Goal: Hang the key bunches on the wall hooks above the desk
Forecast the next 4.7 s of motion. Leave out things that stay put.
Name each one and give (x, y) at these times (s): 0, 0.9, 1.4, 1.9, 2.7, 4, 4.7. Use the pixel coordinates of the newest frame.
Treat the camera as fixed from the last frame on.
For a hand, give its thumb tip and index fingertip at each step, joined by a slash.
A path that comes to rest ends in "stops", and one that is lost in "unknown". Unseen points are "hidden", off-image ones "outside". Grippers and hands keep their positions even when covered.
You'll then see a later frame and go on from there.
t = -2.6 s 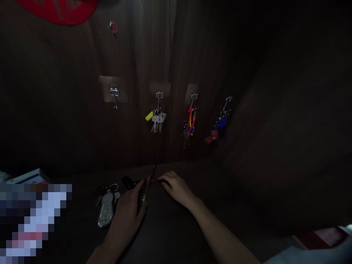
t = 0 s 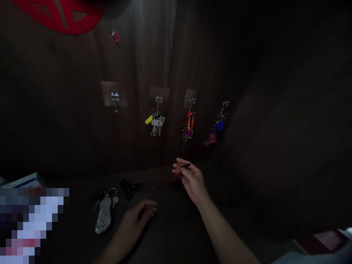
key bunch with reddish-brown strap: (177, 173) (197, 137) (193, 133) (189, 129) (190, 125) stops
black key bunch: (129, 188) (129, 188) (129, 188) (129, 188) (129, 188) (126, 191) (143, 200)
left hand: (153, 208)/(157, 206) (156, 211)/(160, 211) (156, 212)/(160, 212) (156, 211)/(160, 211) (155, 212)/(161, 212) (156, 223)/(165, 225) (138, 204)/(144, 197)
right hand: (180, 167)/(178, 160) (198, 124)/(202, 123) (195, 109)/(194, 109) (192, 132)/(191, 130) (156, 189)/(150, 188) (142, 198)/(129, 188) (148, 196)/(146, 198)

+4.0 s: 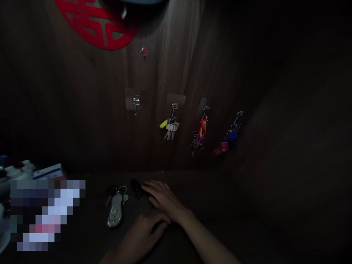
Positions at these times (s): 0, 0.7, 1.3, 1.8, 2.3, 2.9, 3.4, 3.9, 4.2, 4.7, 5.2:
black key bunch: (138, 189) (154, 200) (158, 212) (154, 205) (157, 205) (132, 183) (133, 126) (137, 126) stops
left hand: (165, 225)/(174, 227) (149, 204)/(154, 198) (152, 199)/(160, 195) (150, 195)/(159, 194) (154, 198)/(156, 199) (131, 171)/(132, 174) (132, 114)/(132, 117) (134, 116)/(135, 118) (132, 123)/(133, 123) (124, 161)/(126, 161) (108, 187)/(112, 184)
right hand: (151, 199)/(141, 187) (158, 197)/(156, 199) (158, 191)/(159, 191) (158, 197)/(158, 199) (158, 194)/(160, 197) (164, 183)/(164, 191) (162, 188)/(161, 194) (161, 189)/(160, 194) (162, 189)/(160, 195) (161, 188)/(161, 195) (161, 185)/(162, 192)

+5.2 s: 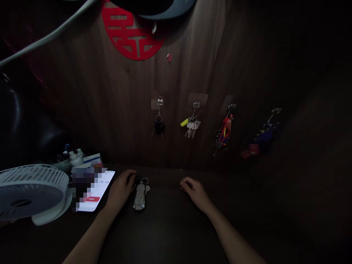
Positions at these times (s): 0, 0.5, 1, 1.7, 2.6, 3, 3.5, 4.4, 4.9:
black key bunch: (136, 182) (136, 182) (143, 185) (156, 192) (169, 196) (157, 185) (156, 136) (158, 134) (158, 132)
keychain with silver fob: (140, 197) (155, 203) (158, 206) stops
left hand: (135, 176)/(138, 174) (155, 191)/(159, 192) (139, 187)/(146, 180) (157, 187)/(160, 184) (165, 190)/(168, 190) (157, 175)/(158, 177) (156, 124)/(156, 128) (158, 128)/(159, 134) (153, 147)/(153, 149)
right hand: (181, 182)/(182, 188) (181, 182)/(181, 189) (180, 184)/(180, 190) (169, 179)/(165, 176) (169, 183)/(170, 186) (178, 178)/(175, 177) (184, 178)/(180, 180) stops

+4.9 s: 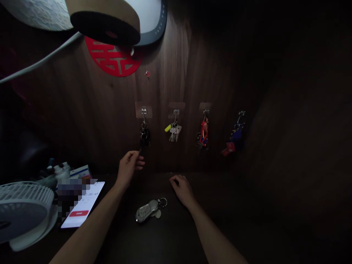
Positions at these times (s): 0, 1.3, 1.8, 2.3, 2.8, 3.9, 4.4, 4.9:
keychain with silver fob: (149, 210) (151, 207) (152, 205) (148, 199) (151, 200) (157, 222) (157, 202) (160, 204)
left hand: (140, 153)/(140, 155) (153, 214)/(157, 196) (152, 207)/(156, 194) (149, 196)/(152, 190) (147, 191)/(151, 186) (155, 198)/(156, 202) (149, 188)/(150, 192) (153, 192)/(154, 191)
right hand: (172, 180)/(169, 182) (169, 185)/(166, 186) (168, 188)/(165, 188) (160, 195)/(154, 193) (158, 194)/(157, 193) (155, 190)/(156, 191) (156, 189)/(155, 192) (159, 189)/(160, 192)

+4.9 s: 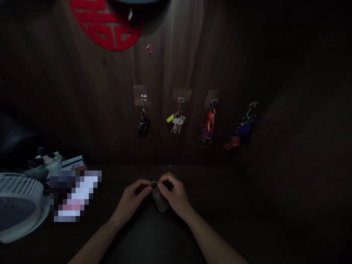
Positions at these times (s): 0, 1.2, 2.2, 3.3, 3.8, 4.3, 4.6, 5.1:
keychain with silver fob: (159, 198) (156, 182) (143, 188) (147, 188) (145, 175) (138, 150) (140, 136) (143, 127)
left hand: (152, 187)/(154, 185) (139, 175)/(142, 178) (132, 172)/(136, 171) (141, 172)/(144, 174) (140, 158)/(141, 160) (139, 132)/(140, 137) (141, 116)/(141, 119) (145, 104)/(145, 107)
right hand: (159, 183)/(160, 187) (158, 181)/(158, 176) (152, 186)/(148, 196) (158, 193)/(152, 192) (158, 202)/(148, 191) (161, 192)/(153, 187) (163, 188)/(155, 185) (163, 186)/(155, 186)

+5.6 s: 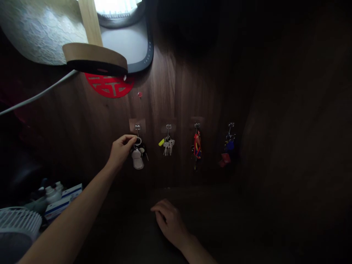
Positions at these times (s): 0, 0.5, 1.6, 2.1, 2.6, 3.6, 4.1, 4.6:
left hand: (138, 138)/(138, 139) (134, 146)/(135, 143) (141, 225)/(145, 228) (146, 236)/(149, 236) (99, 230)/(108, 195) (157, 220)/(155, 227) (135, 239)/(137, 242) (125, 181)/(120, 169)
right hand: (158, 212)/(150, 214) (157, 212)/(150, 214) (161, 208)/(155, 209) (160, 204)/(155, 196) (211, 213)/(198, 178) (188, 228)/(188, 228) (176, 232)/(178, 238) (160, 191)/(157, 180)

